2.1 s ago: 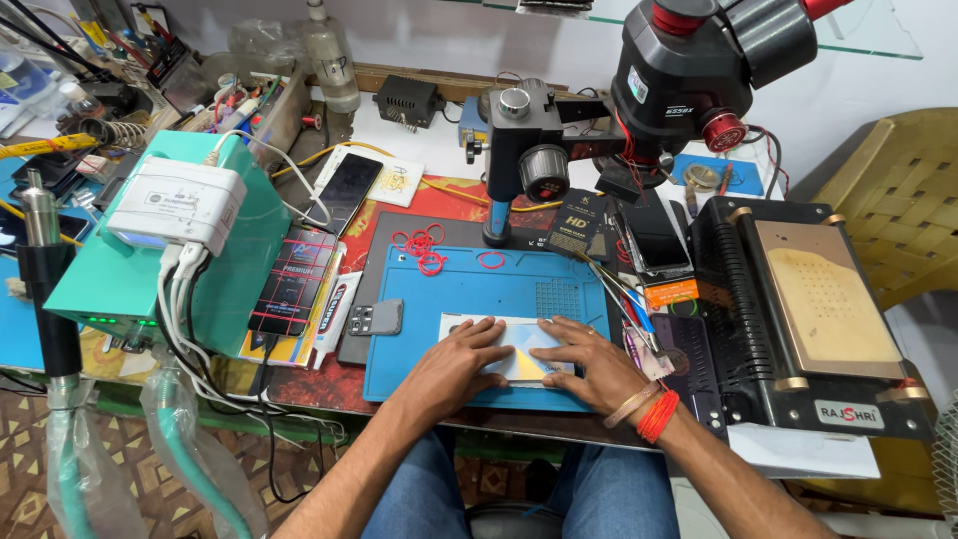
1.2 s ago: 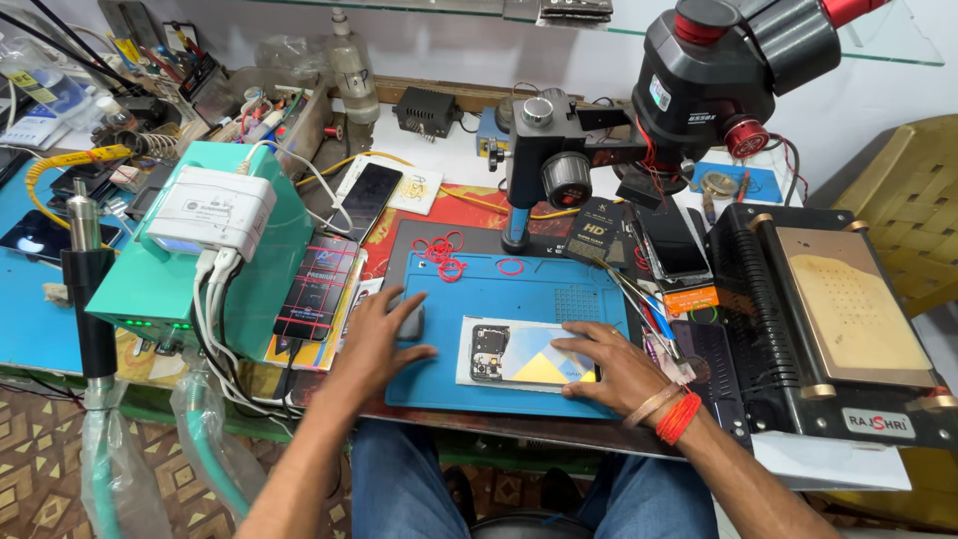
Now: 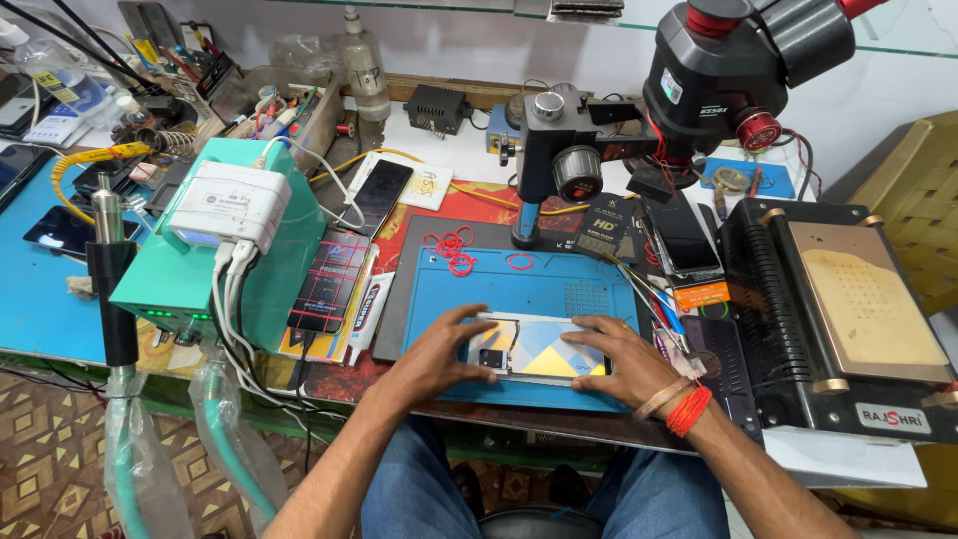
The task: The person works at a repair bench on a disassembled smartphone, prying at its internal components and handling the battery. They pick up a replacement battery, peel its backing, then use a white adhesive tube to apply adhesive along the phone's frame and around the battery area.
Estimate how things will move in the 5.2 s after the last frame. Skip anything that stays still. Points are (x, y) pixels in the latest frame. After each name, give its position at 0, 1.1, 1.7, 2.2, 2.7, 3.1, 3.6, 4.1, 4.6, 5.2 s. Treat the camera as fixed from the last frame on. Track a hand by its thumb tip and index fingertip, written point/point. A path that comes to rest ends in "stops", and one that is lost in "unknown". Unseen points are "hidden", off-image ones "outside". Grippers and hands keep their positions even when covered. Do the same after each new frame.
grey phone back panel: (557, 349) (547, 346) (549, 347) (547, 323) (571, 328) (569, 333) (579, 298) (602, 312) stops
small grey camera cover with lens holes: (493, 346) (492, 343) (495, 343) (498, 321) (508, 305) (509, 313) (515, 326) (532, 344) (520, 363) (541, 390)
left hand: (494, 378)/(494, 320) (499, 378)/(505, 341) (487, 385)/(505, 341) (497, 325)/(500, 313) (509, 292)/(516, 278) (504, 285)/(512, 276) (521, 314)/(517, 281) (538, 333)/(544, 302) (515, 327)/(513, 335) (519, 393)/(532, 371)
right hand: (576, 390)/(565, 337) (547, 376)/(530, 346) (548, 390)/(530, 343) (553, 326)/(547, 315) (574, 301)/(564, 300) (573, 305)/(564, 301) (551, 313)/(545, 309) (544, 335)/(559, 331) (544, 373)/(568, 396) (559, 357)/(552, 367)

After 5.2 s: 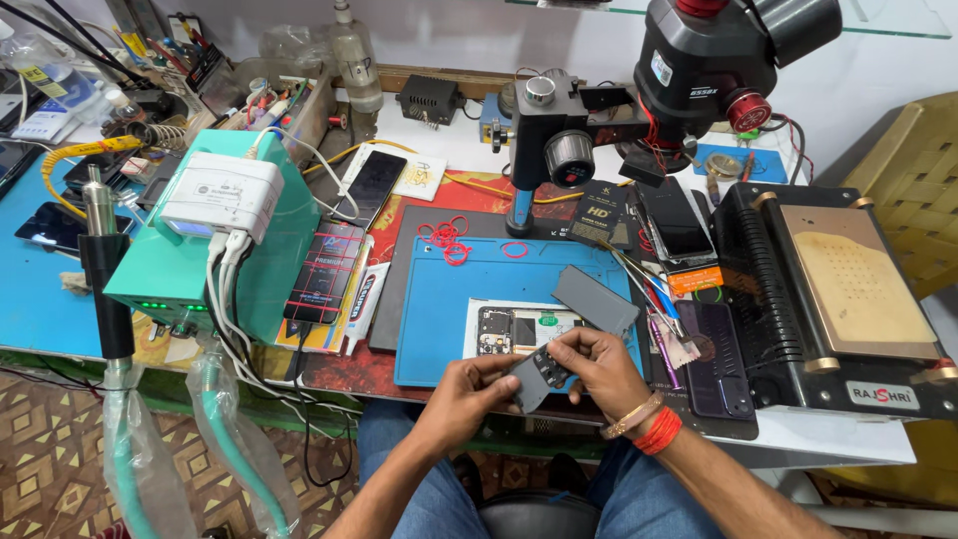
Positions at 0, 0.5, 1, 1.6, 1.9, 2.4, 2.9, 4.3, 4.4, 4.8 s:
smartphone with open back and CROWN screen film: (533, 334) (533, 334) (535, 337) (545, 297) (528, 316) (521, 321) (521, 337) (531, 360) (531, 358) (521, 354)
small grey camera cover with lens holes: (537, 377) (524, 380) (437, 312) (429, 311) stops
left hand: (516, 381)/(529, 359) (497, 362)/(504, 363) (422, 285)/(423, 285) (500, 298)/(441, 275) (527, 307)/(518, 277) (524, 314)/(515, 281) (524, 321)/(516, 293) (534, 342)/(530, 312) (532, 339)/(528, 308) (518, 337)/(514, 309)
right hand: (555, 345)/(549, 355) (545, 356)/(540, 365) (544, 379)/(526, 315) (567, 293)/(569, 300) (563, 314)/(533, 322) (560, 314)/(569, 325) (556, 331)/(567, 316) (557, 299)/(568, 291) (555, 289)/(563, 279) (550, 340)/(555, 323)

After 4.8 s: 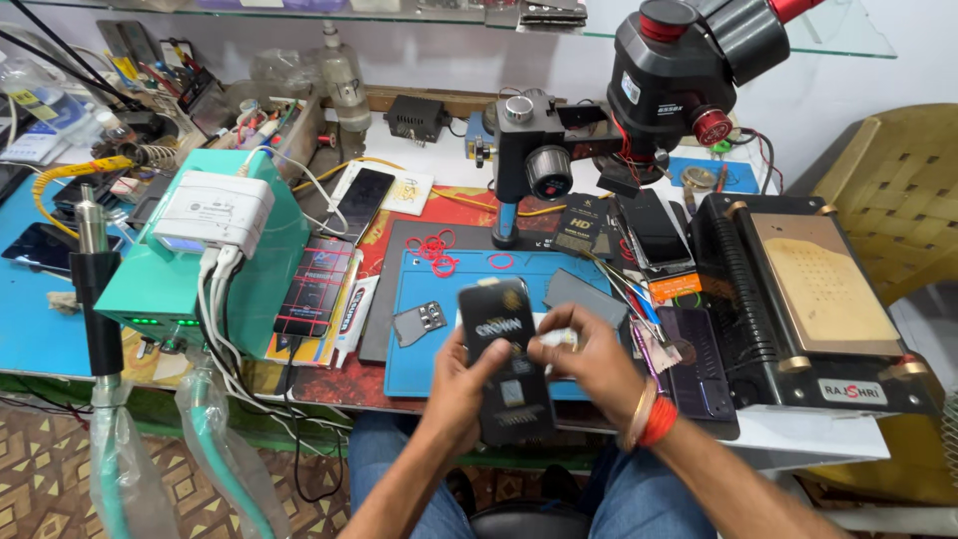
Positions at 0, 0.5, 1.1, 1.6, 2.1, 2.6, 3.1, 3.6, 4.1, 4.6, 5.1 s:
smartphone with open back and CROWN screen film: (507, 361) (484, 347) (518, 367) (524, 377) (529, 381) (523, 379) (523, 381) (521, 392) (528, 392) (524, 397) (517, 385)
left hand: (505, 346)/(502, 319) (480, 328)/(477, 308) (524, 348)/(521, 315) (531, 359)/(529, 324) (535, 365)/(535, 327) (531, 368)/(531, 331) (530, 372)/(531, 335) (531, 379)/(531, 340) (537, 381)/(537, 344) (534, 383)/(536, 347) (523, 369)/(523, 337)
right hand: (538, 349)/(543, 332) (534, 414)/(533, 401) (545, 292)/(531, 284) (551, 295)/(537, 293) (563, 277)/(565, 314) (564, 301)/(553, 310) (580, 278)/(581, 307) (562, 324)/(553, 324) (551, 312)/(559, 332) (544, 309)/(563, 338) (565, 303)/(566, 306)

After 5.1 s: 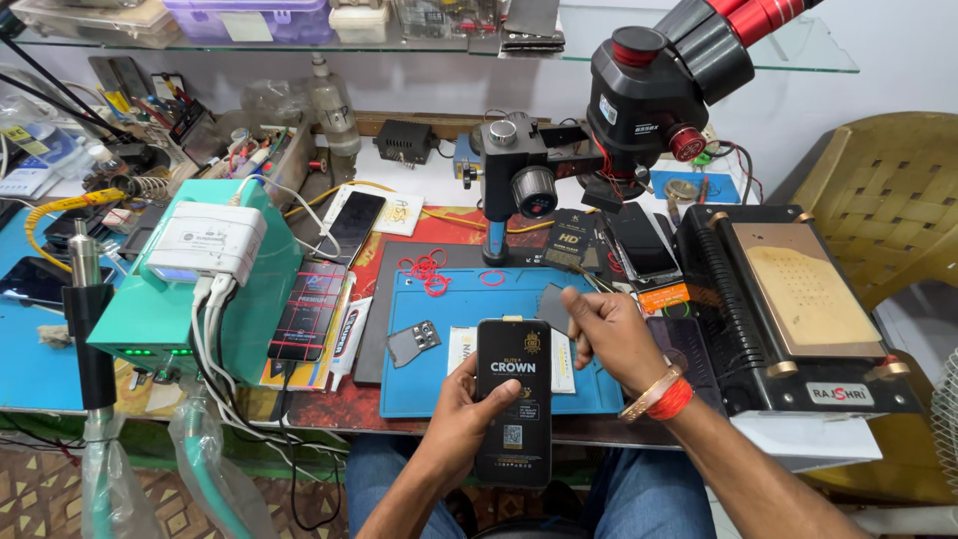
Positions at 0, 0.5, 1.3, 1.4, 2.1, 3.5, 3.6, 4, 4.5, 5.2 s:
smartphone with open back and CROWN screen film: (513, 401) (518, 408) (509, 397) (517, 402) (516, 405) (453, 362) (449, 352) (454, 341) (441, 349) (431, 343)
left hand: (519, 385)/(518, 353) (525, 389)/(524, 355) (508, 378)/(509, 350) (515, 382)/(514, 354) (513, 383)/(513, 352) (441, 341)/(440, 328) (433, 334)/(433, 322) (442, 331)/(448, 289) (432, 338)/(447, 301) (419, 335)/(440, 295)
right hand: (558, 317)/(559, 320) (540, 307)/(530, 322) (531, 348)/(519, 311) (531, 324)/(528, 312) (525, 327)/(515, 311) (512, 423)/(498, 391) (510, 420)/(507, 364) (519, 372)/(510, 339) (514, 358)/(503, 332) (545, 334)/(529, 344)

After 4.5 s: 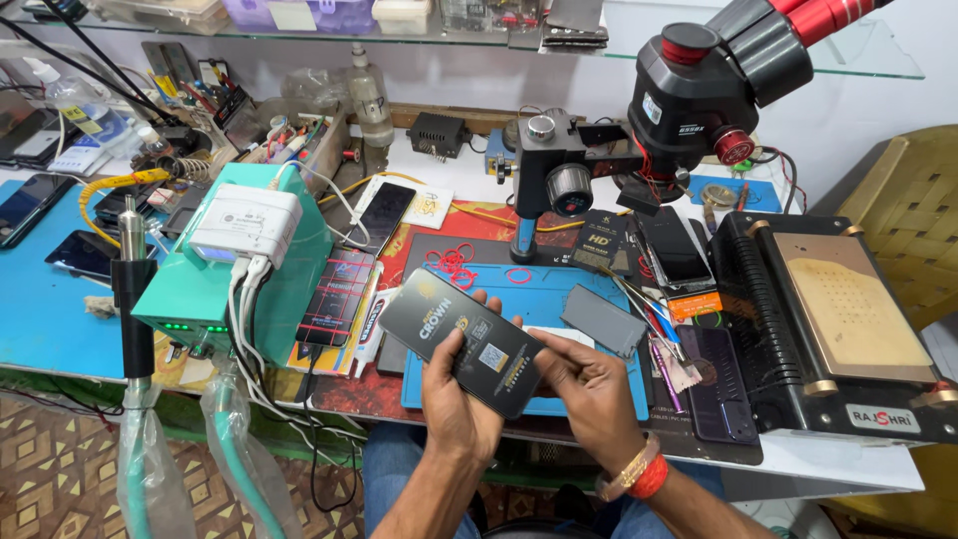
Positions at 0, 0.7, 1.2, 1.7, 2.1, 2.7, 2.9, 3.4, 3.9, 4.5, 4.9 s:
smartphone with open back and CROWN screen film: (464, 343) (454, 337) (455, 340) (451, 338) (457, 339) (455, 341) (457, 341) (466, 352) (506, 369) (518, 378) (514, 372)
left hand: (456, 332)/(472, 296) (444, 328)/(465, 289) (447, 332)/(469, 293) (441, 329)/(462, 290) (446, 329)/(465, 289) (447, 331)/(473, 292) (397, 329)/(459, 291) (425, 318)/(489, 327) (475, 331)/(523, 341) (483, 327)/(529, 351) (479, 322)/(525, 344)
right hand: (536, 357)/(526, 331) (569, 335)/(552, 344) (537, 337)/(520, 324) (521, 375)/(523, 337) (557, 342)/(531, 356) (538, 352)/(526, 329) (551, 352)/(528, 356) (506, 426)/(515, 408) (495, 366)/(524, 372) (498, 354)/(531, 340) (504, 368)/(531, 342)

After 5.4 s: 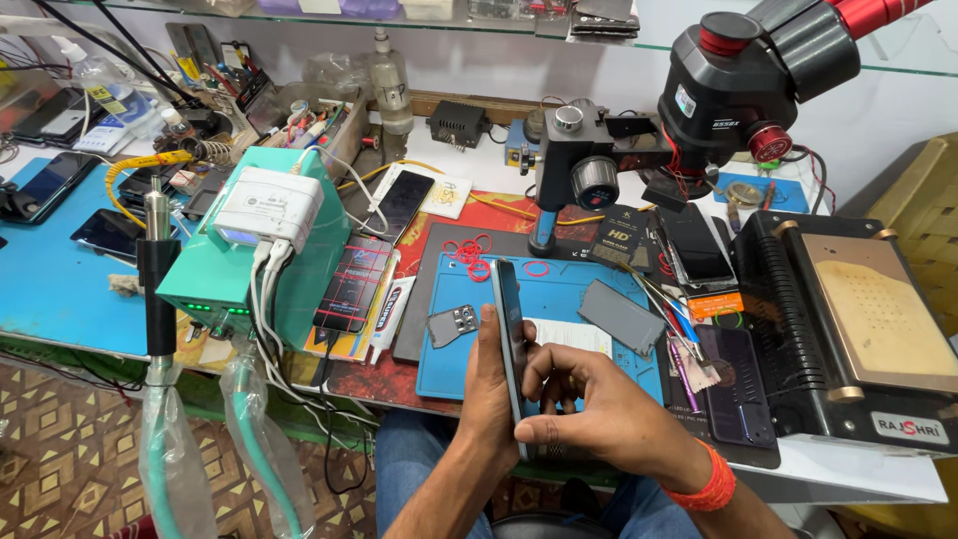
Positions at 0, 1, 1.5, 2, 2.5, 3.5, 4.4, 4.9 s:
smartphone with open back and CROWN screen film: (513, 359) (562, 395) (538, 358) (559, 351) stops
small grey camera cover with lens holes: (452, 325) (452, 325) (452, 325) (452, 325) (452, 325) (508, 369) (497, 391) (502, 404)
left hand: (480, 307)/(528, 337) (562, 343)/(582, 307) (513, 322)/(505, 298) (549, 360)/(529, 330) (481, 342)/(456, 306) (501, 386)/(501, 360) (489, 404)/(489, 377) (499, 419)/(496, 388)
right hand: (521, 437)/(533, 404) (573, 272)/(598, 283) (554, 357)/(544, 331) (554, 380)/(573, 301) (564, 385)/(562, 300) (535, 355)/(530, 355) (538, 384)/(537, 392) (530, 387)/(532, 384)

